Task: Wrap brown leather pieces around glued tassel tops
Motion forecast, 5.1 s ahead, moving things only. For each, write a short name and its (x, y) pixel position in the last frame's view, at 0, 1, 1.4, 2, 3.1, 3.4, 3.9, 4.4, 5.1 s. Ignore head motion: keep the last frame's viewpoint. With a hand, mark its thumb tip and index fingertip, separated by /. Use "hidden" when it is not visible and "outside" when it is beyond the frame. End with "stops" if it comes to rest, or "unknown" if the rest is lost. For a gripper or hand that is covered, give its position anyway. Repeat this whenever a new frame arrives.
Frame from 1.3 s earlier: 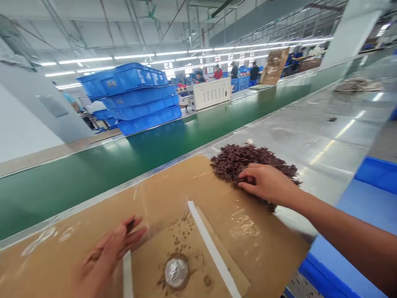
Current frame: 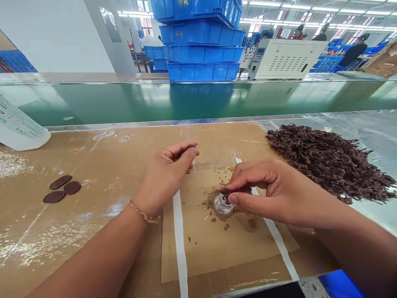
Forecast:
brown oval piece: (192, 149) (190, 145) (213, 157) (227, 169) (229, 170) (227, 168) (228, 170) (223, 175) (219, 180)
small brown tassel piece: (225, 194) (231, 175) (241, 161) (245, 158) (239, 171) (235, 168) (237, 165) (237, 166) (234, 171)
left hand: (198, 148)/(199, 145) (200, 152)/(196, 136) (223, 165)/(218, 143) (233, 178)/(234, 154) (236, 179)/(237, 157) (235, 176)/(235, 155) (235, 176)/(232, 157) (236, 183)/(226, 165) (234, 187)/(220, 170)
right hand: (230, 199)/(226, 205) (231, 186)/(232, 175) (239, 172)/(242, 161) (248, 169)/(248, 158) (239, 178)/(249, 179) (234, 175)/(242, 178) (236, 173)/(238, 179) (242, 175)/(237, 183) (242, 178)/(233, 190)

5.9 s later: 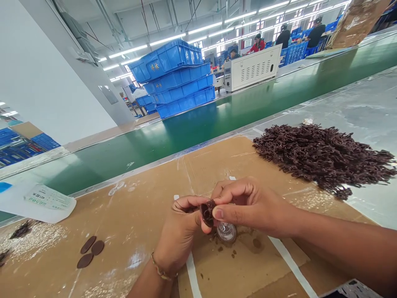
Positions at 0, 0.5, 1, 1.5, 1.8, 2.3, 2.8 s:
right hand: (214, 224)/(216, 224) (213, 216)/(216, 225) (212, 216)/(212, 225) (212, 220)/(212, 224) stops

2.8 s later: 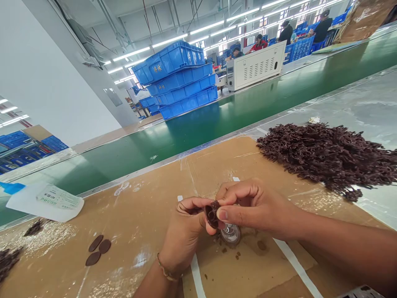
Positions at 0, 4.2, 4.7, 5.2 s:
brown oval piece: (93, 259) hidden (152, 209) (159, 200)
left hand: (222, 214)/(212, 205) (171, 185)/(170, 187) (185, 194)/(185, 183) (184, 190)/(182, 185)
right hand: (216, 222)/(218, 226) (269, 155)/(275, 157) (180, 187)/(172, 175) (232, 177)/(231, 170)

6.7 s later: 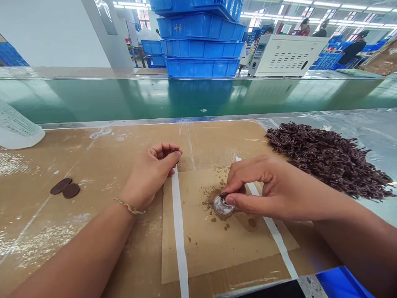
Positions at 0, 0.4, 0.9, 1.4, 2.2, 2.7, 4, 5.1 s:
brown oval piece: hidden hidden (185, 151) (205, 164) (211, 168) stops
small brown tassel piece: (224, 197) (227, 184) (231, 170) (232, 155) (220, 165) (219, 167) stops
left hand: (184, 152)/(181, 151) (182, 149)/(176, 149) (196, 156)/(191, 141) (212, 174)/(209, 148) (217, 180)/(216, 154) (217, 181)/(215, 157) stops
right hand: (230, 203)/(227, 205) (228, 187)/(229, 191) (230, 175)/(234, 172) (236, 159)/(232, 156) (223, 170)/(219, 172) (223, 174)/(220, 173) (217, 173)/(220, 180) (217, 172)/(218, 181)

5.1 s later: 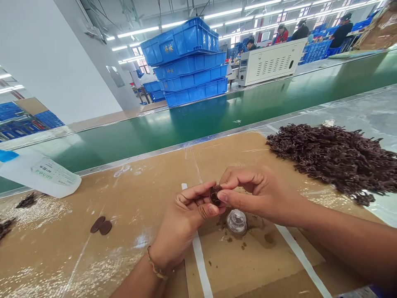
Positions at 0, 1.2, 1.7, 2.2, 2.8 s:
right hand: (219, 197)/(222, 204) (215, 213)/(216, 199) unknown

